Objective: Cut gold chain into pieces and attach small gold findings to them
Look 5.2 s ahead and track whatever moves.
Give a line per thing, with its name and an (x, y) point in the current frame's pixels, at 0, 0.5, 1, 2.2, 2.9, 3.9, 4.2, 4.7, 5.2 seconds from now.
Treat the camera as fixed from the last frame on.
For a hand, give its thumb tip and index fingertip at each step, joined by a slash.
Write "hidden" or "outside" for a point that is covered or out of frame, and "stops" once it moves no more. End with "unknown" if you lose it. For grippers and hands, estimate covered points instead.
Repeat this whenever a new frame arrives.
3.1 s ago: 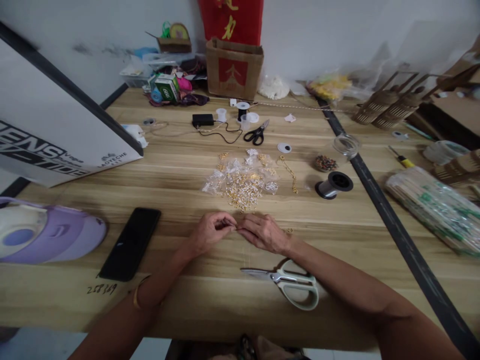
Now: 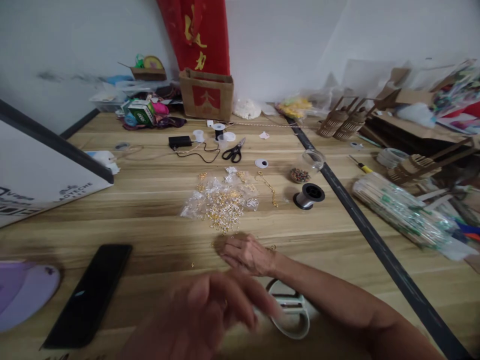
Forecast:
short gold beaded chain: (272, 248) (272, 248) (273, 248) hidden hidden (248, 256) stops
left hand: (200, 290)/(221, 303) (207, 248)/(205, 249) (188, 264)/(192, 265) (214, 238)/(222, 234) (213, 241)/(218, 244) (218, 236)/(223, 238) (221, 237)/(225, 239) (232, 240)/(233, 241) (228, 237)/(231, 240)
right hand: (225, 258)/(218, 255) (227, 255)/(223, 256) (227, 252)/(230, 256) (227, 250)/(228, 253) (232, 254)/(232, 260) (232, 235)/(233, 237) (234, 235)/(234, 237) (234, 230)/(236, 233) (234, 231)/(235, 232)

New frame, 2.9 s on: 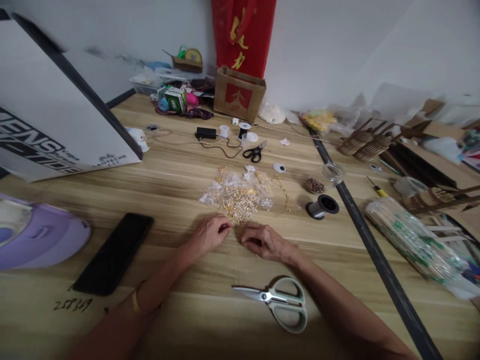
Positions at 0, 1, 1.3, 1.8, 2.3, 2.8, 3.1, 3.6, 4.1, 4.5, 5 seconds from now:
left hand: (227, 229)/(231, 232) (233, 225)/(237, 228) (235, 227)/(239, 229) (245, 231)/(245, 232) (243, 227)/(245, 231) (243, 223)/(240, 220) (243, 224)/(241, 220) (243, 226)/(242, 222) (243, 226)/(243, 222) (245, 227)/(244, 224) (244, 228)/(241, 227)
right hand: (245, 243)/(245, 248) (248, 226)/(248, 228) (250, 226)/(249, 228) (250, 222)/(250, 225) (250, 223)/(250, 225) (250, 223)/(250, 227) (249, 226)/(250, 229) stops

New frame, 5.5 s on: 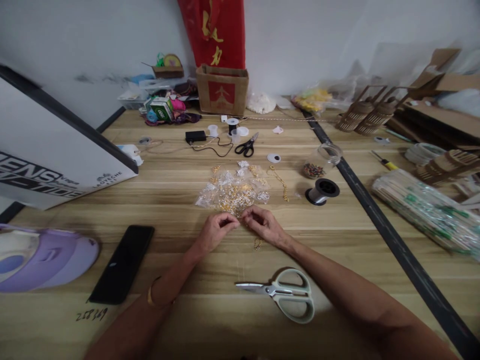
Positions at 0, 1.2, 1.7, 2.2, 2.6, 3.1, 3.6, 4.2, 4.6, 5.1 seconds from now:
short gold beaded chain: (257, 243) (258, 242) (257, 241) (260, 238) (263, 236) stops
left hand: (239, 224)/(238, 227) (241, 218)/(231, 233) unknown
right hand: (245, 220)/(243, 220) (247, 218)/(249, 221) (245, 216)/(250, 219) (251, 214)/(254, 218) (253, 212)/(255, 216) (253, 213)/(254, 216) (252, 212)/(254, 216) (252, 214)/(254, 216) (252, 213)/(254, 217) (257, 205)/(259, 209)

